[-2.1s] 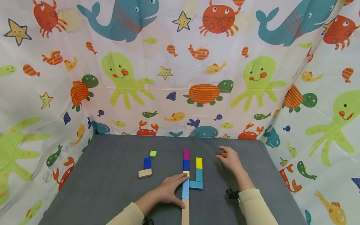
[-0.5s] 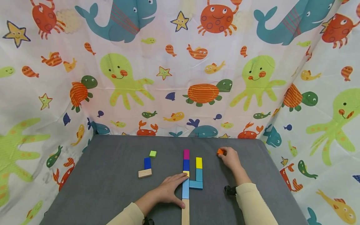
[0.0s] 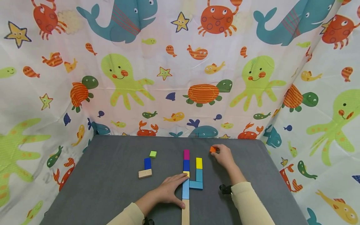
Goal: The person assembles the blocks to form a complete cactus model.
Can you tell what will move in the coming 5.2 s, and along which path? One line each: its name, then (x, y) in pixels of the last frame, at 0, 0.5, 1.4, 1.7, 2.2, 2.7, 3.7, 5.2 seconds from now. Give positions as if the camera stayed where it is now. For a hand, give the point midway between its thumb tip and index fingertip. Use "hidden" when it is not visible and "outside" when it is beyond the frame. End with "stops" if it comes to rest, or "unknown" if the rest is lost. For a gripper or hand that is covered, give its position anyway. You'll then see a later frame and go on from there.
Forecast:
small orange block: (213, 150) (205, 148) (192, 144) (191, 145) (187, 144) (187, 146) stops
right hand: (213, 149) (205, 148) (192, 145) (191, 145) (189, 144) (189, 146) (187, 144) (198, 161)

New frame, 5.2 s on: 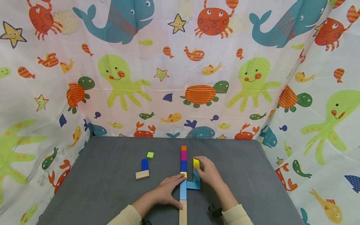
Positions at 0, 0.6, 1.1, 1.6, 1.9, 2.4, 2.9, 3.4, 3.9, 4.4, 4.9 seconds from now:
short natural wood block: (142, 174) (142, 174) (142, 174) (142, 174) (142, 174) (142, 174) (142, 174) (142, 175) (146, 173) (152, 170) (162, 167)
left hand: (187, 189) (187, 189) (188, 185) (172, 170) (167, 168) (151, 167) (145, 171) (144, 174) (149, 173) (156, 170) (165, 167)
right hand: (195, 162) (196, 171) stops

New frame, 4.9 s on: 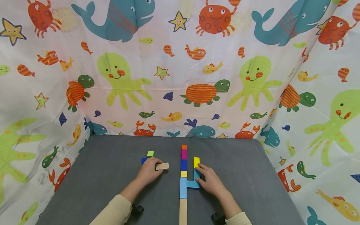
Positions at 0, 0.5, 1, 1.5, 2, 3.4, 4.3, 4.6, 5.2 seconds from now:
short natural wood block: (162, 166) (170, 168) (175, 169) stops
dark blue block: (144, 161) (144, 161) (144, 161) (144, 161) (144, 161) (144, 161) (146, 164) (150, 161) (159, 155)
left hand: (165, 166) (172, 168) (176, 169) (177, 169) (172, 166) (147, 162) (149, 163) (153, 160) (162, 154)

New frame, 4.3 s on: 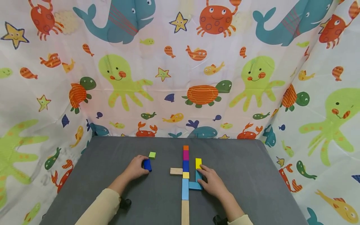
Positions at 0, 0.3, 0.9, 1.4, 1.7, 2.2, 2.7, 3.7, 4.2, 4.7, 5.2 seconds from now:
dark blue block: (147, 165) (152, 163) (161, 157) (168, 156) (171, 158) (173, 161) stops
left hand: (151, 164) (155, 161) (164, 156) (170, 154) (173, 156) (176, 159) (176, 160) (161, 150) (156, 153) (156, 154) (161, 151)

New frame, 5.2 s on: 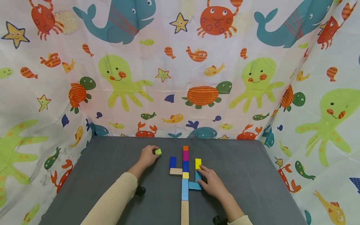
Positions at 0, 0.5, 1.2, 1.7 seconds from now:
small lime green block: (158, 152) (164, 151) (172, 152) (174, 153)
left hand: (161, 152) (167, 150) (174, 152) (176, 153)

